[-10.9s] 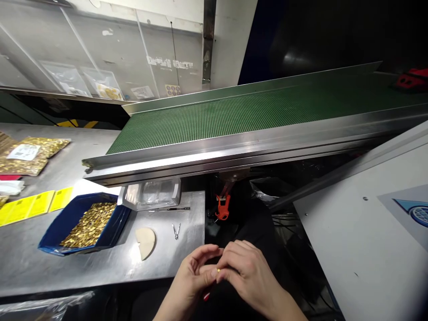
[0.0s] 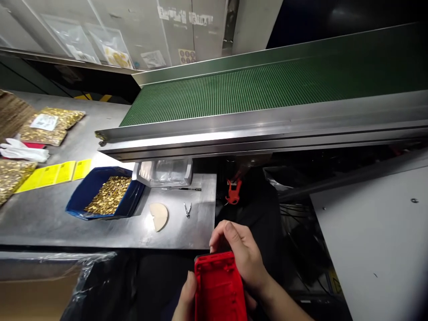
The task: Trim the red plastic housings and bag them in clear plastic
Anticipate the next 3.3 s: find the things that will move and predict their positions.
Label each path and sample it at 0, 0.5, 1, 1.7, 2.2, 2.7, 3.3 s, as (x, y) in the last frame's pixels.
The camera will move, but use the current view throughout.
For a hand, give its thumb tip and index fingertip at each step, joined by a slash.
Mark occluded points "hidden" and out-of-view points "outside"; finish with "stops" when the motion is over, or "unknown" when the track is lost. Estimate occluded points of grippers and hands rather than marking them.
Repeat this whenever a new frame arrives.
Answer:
red plastic housing: (219, 289) (213, 297) (214, 295) (215, 299) (215, 299) (214, 305) (212, 305)
left hand: (189, 261)/(246, 297) (190, 270)/(237, 293) (193, 268)/(239, 289) (193, 271)/(244, 306) (193, 272)/(239, 295) (192, 276)/(236, 286) (192, 276)/(236, 287)
right hand: (225, 222)/(211, 248) (221, 227)/(215, 253) (227, 226)/(222, 249) (217, 236)/(207, 255) (219, 231)/(216, 255) (236, 225)/(233, 245) (218, 248)/(215, 262)

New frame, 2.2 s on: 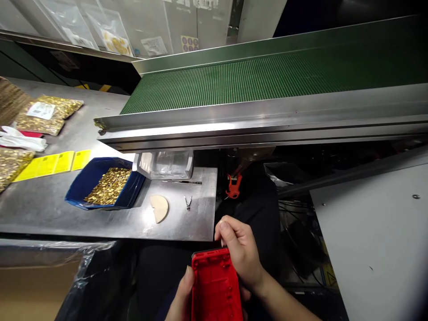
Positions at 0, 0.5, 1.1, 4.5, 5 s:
red plastic housing: (215, 286) (214, 292) (212, 293) hidden outside
left hand: (193, 260)/(239, 283) (193, 265)/(235, 275) (193, 265)/(235, 276) unknown
right hand: (220, 222)/(216, 245) (237, 216)/(234, 236) (219, 239)/(215, 252) (225, 270)/(213, 279) (235, 294)/(230, 305)

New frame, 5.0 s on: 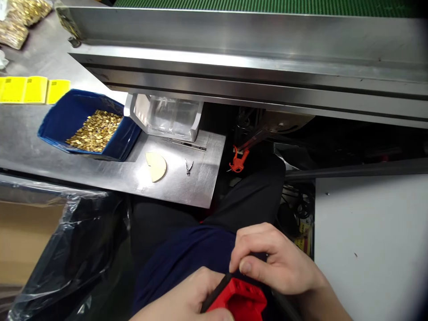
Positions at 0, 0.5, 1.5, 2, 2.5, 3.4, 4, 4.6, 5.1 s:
red plastic housing: (237, 300) (229, 286) (131, 237) (123, 245) (129, 246) (127, 245) (129, 238) (129, 240) (123, 243)
metal nail clipper: (189, 168) (189, 168) (183, 170) (171, 233) (186, 229) (186, 226) (191, 240) (181, 229) (184, 231)
right hand: (236, 268)/(228, 275) (226, 264)/(226, 254) (187, 172)/(182, 170) (178, 240)/(177, 228) (186, 239)/(183, 228) (189, 234)/(185, 229) (191, 242)/(188, 243) (186, 237)/(182, 228) (189, 236)/(183, 231)

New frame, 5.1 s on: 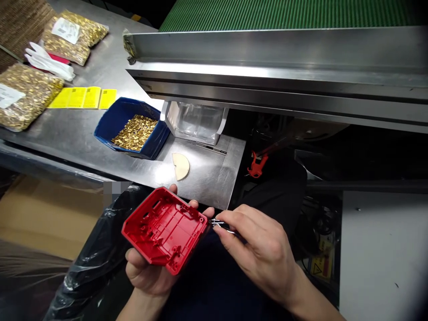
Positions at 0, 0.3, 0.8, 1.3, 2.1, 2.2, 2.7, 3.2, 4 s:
red plastic housing: (165, 229) (168, 226) (170, 219) (171, 216) (201, 248) (196, 263) (194, 273) (198, 270) (208, 273)
metal nail clipper: (221, 225) (221, 222) (228, 205) (215, 182) (214, 180) (214, 180) (212, 181) (216, 192) (209, 241)
left hand: (129, 253)/(166, 188) (129, 244)/(172, 189) (130, 226)/(179, 189) (139, 232)/(172, 189) (182, 245)/(185, 208) (173, 231)/(193, 215) (180, 251)/(210, 232) (184, 250)/(214, 230) (207, 285)/(211, 224)
right hand: (220, 231)/(214, 225) (221, 234)/(216, 230) (226, 208)/(227, 208) (212, 183)/(214, 180) (206, 211)/(198, 217) (196, 226)/(191, 231) (215, 185)/(216, 183) (219, 197)/(220, 193) (215, 250)/(211, 244)

